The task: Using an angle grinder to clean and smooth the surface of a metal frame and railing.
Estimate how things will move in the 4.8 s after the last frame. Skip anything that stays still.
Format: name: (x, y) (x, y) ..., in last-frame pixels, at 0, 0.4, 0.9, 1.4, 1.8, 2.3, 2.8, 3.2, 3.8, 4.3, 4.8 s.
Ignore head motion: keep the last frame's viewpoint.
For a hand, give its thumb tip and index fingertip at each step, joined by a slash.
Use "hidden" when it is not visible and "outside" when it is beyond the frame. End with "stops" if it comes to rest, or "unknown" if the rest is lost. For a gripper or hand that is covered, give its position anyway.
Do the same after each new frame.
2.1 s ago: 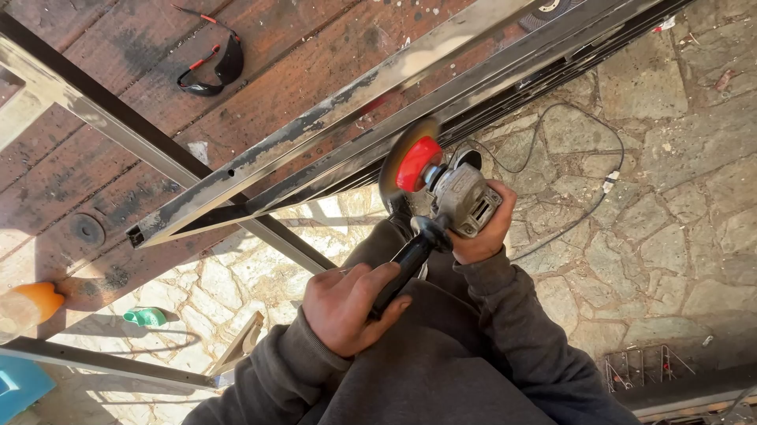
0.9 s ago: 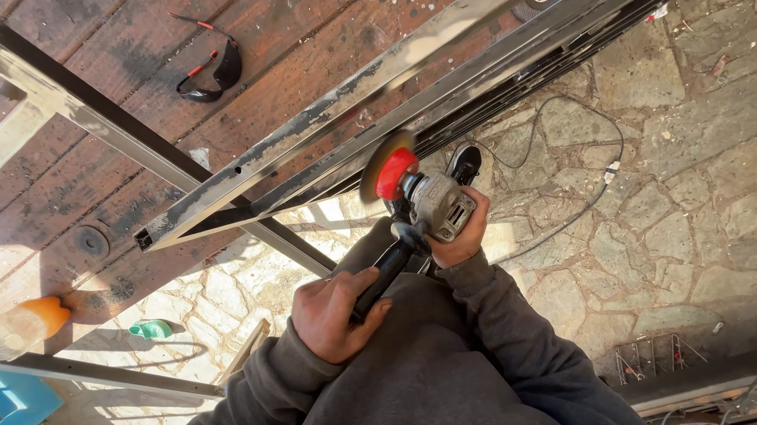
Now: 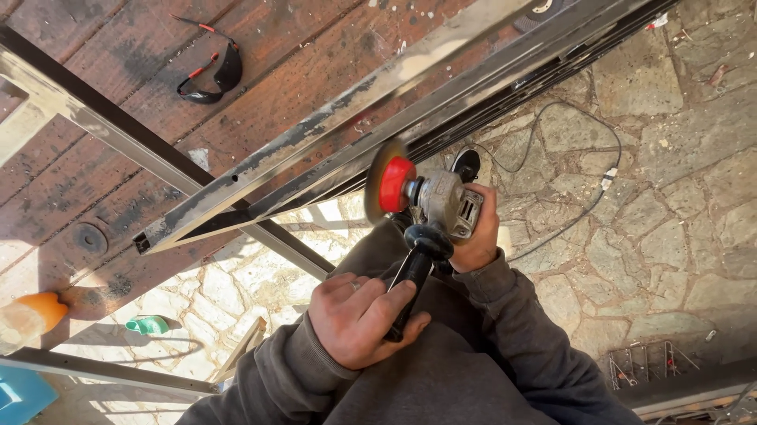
angle grinder with red wire cup brush: (441, 201) (448, 199) (461, 196) (478, 190) (441, 210) (449, 212) (442, 219) (470, 220) (475, 238) (473, 222) (435, 238)
left hand: (422, 316)/(410, 284) (418, 310)/(406, 280) (425, 306)/(411, 273) (445, 298)/(432, 264) (403, 322)/(389, 293) (408, 323)/(397, 295) (406, 336)/(390, 309) (408, 335)/(392, 299) (393, 337)/(377, 298) (388, 322)/(374, 284) (381, 350)/(367, 323)
right hand: (428, 219)/(463, 187) (438, 220)/(475, 188) (447, 219)/(485, 189) (461, 207)/(500, 182) (425, 234)/(465, 195) (433, 231)/(474, 196) (435, 241)/(477, 201) (467, 238)/(515, 197) (471, 257)/(525, 215) (467, 240)/(522, 201) (427, 259)/(470, 217)

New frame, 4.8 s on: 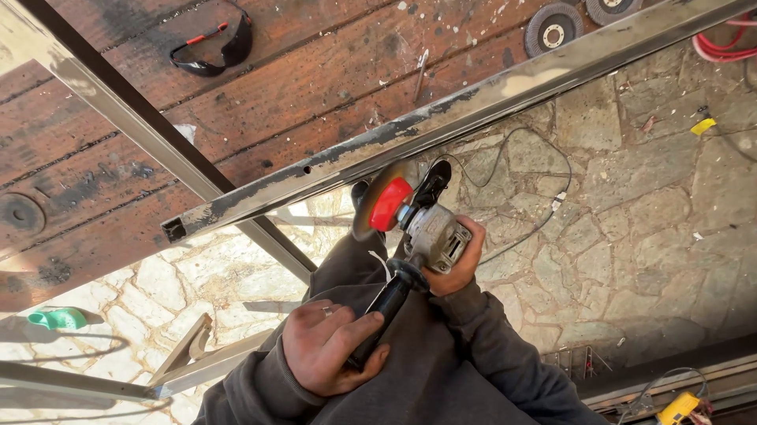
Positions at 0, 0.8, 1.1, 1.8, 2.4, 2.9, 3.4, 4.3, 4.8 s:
angle grinder with red wire cup brush: (433, 233) (425, 218) (412, 221) (448, 195) (469, 176) (461, 183) (477, 174) (493, 160) (500, 155)
left hand: (382, 344)/(376, 315) (387, 322)/(384, 294) (387, 332)/(380, 308) (422, 297)/(416, 267) (436, 270)/(433, 237) (437, 275)/(435, 247) (446, 266)/(438, 230) (469, 240)/(466, 201) (487, 246)/(483, 204)
right hand: (413, 255)/(459, 216) (399, 242)/(440, 204) (387, 245)/(428, 204) (416, 214)/(453, 187) (427, 202)/(471, 173) (423, 212)/(465, 183) (436, 201)/(483, 174) (449, 191)/(488, 166) (454, 188)/(493, 160)

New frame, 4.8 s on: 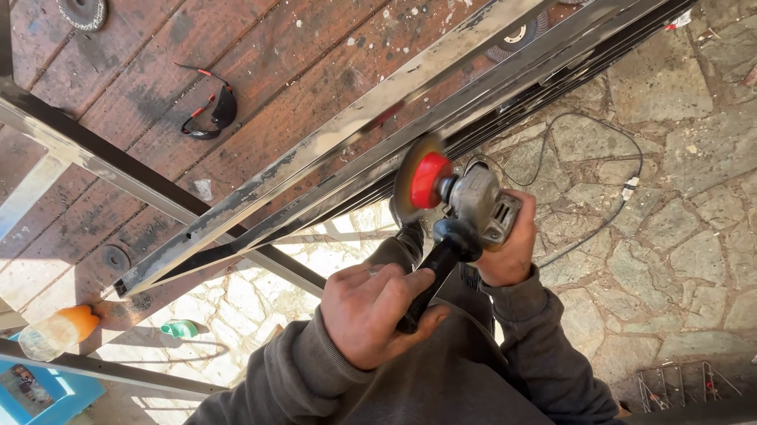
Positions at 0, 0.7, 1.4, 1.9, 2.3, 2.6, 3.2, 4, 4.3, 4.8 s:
angle grinder with red wire cup brush: (479, 202) (495, 196) (516, 179) (522, 172) (541, 164) (510, 175) (551, 161) (548, 168) (515, 179) (511, 193)
left hand: (441, 313)/(424, 276) (447, 306)/(432, 268) (477, 280)/(466, 243) (481, 274)/(467, 233) (498, 268)/(488, 224) (482, 279)/(468, 241) (514, 261)/(503, 219) (500, 263)/(487, 224) (471, 275)/(456, 237) (458, 291)/(445, 250)
right hand: (449, 229)/(495, 194) (466, 221)/(516, 189) (485, 209)/(538, 176) (491, 203)/(543, 169) (501, 193)/(551, 165) (484, 205)/(528, 173) (516, 190)/(563, 164) (512, 194)/(563, 168) (487, 210)/(536, 175) (493, 204)/(535, 186)

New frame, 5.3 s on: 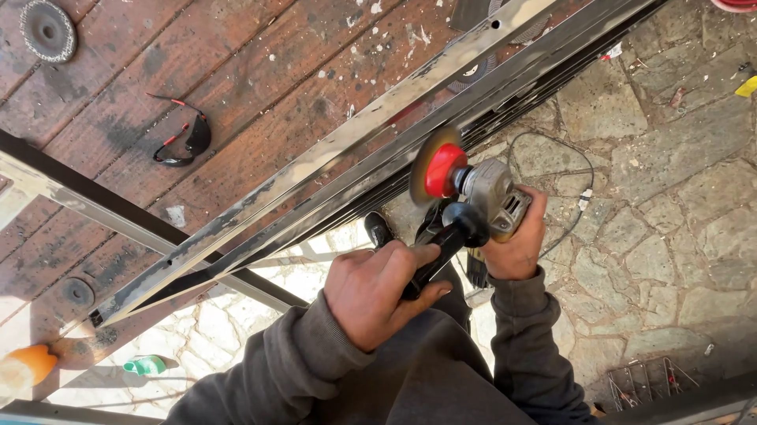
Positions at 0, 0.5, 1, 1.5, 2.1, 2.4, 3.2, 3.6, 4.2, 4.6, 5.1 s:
angle grinder with red wire cup brush: (490, 194) (473, 209) (500, 191) (495, 188) (552, 165) (526, 172) (532, 171) (517, 177) (517, 199) (464, 205) (471, 208)
left hand: (445, 297)/(432, 254) (429, 314)/(415, 271) (458, 296)/(445, 253) (490, 296)/(472, 257) (520, 272)/(507, 226) (531, 270)/(512, 228) (508, 271)/(499, 230) (483, 278)/(470, 234) (460, 306)/(458, 266) (421, 300)/(414, 268) (436, 293)/(422, 260)
right hand: (462, 217)/(508, 188) (449, 231)/(493, 200) (466, 223)/(510, 185) (470, 223)/(504, 183) (513, 200)/(553, 164) (500, 208)/(528, 176) (500, 206)/(546, 168) (490, 204)/(530, 177) (487, 217)/(536, 198) (436, 218)/(476, 199) (435, 222)/(475, 202)

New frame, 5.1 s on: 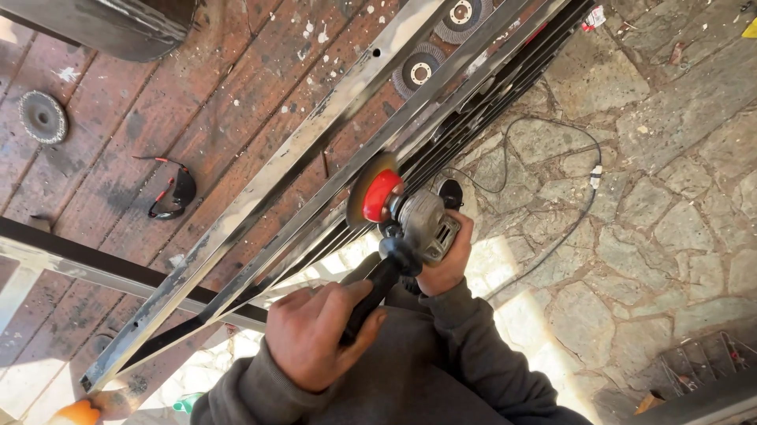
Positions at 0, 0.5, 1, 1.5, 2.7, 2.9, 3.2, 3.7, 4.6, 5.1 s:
angle grinder with red wire cup brush: (423, 223) (415, 237) (409, 247) (406, 260) (466, 202) (491, 179) (472, 195) (532, 147) (476, 177) (466, 198)
left hand: (382, 317)/(362, 287) (379, 325)/(362, 306) (353, 350)/(339, 339) (354, 358)/(342, 348) (423, 270)/(409, 253) (450, 250)/(436, 232) (437, 265)/(428, 246) (508, 220)/(494, 189) (423, 258)/(418, 231) (429, 287)/(423, 261)
right hand: (400, 238)/(440, 212) (391, 253)/(425, 228) (377, 263)/(420, 233) (377, 276)/(423, 239) (428, 222)/(473, 194) (448, 203)/(494, 172) (439, 221)/(481, 189) (473, 190)/(513, 160) (452, 195)/(493, 177) (429, 225)/(476, 192)

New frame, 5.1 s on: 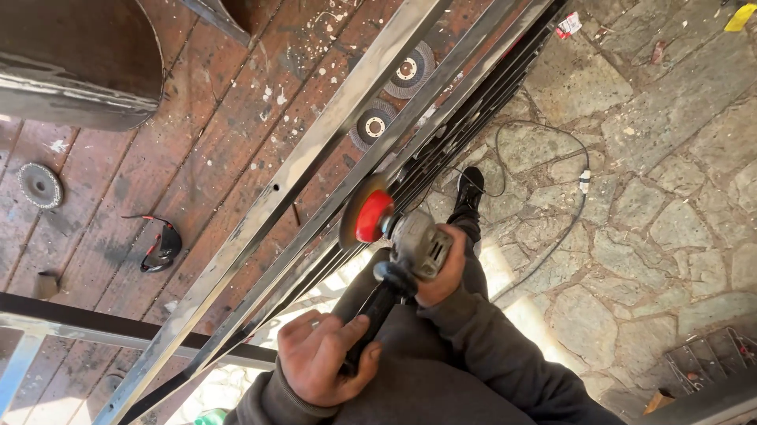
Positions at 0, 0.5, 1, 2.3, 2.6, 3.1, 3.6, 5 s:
angle grinder with red wire cup brush: (416, 242) (427, 243) (434, 233) (508, 173) (484, 192) (495, 174) (558, 137) (396, 296)
left hand: (375, 341)/(364, 321) (389, 334)/(379, 320) (390, 328)/(375, 311) (458, 280)/(440, 255) (450, 299)/(430, 276) (454, 290)/(433, 268) (506, 258)/(491, 224) (379, 407)/(354, 388)
right hand: (392, 263)/(435, 226) (403, 268)/(438, 224) (403, 270)/(448, 220) (472, 212)/(515, 163) (457, 222)/(500, 167) (469, 211)/(512, 154) (520, 188)/(562, 131) (397, 320)/(411, 268)

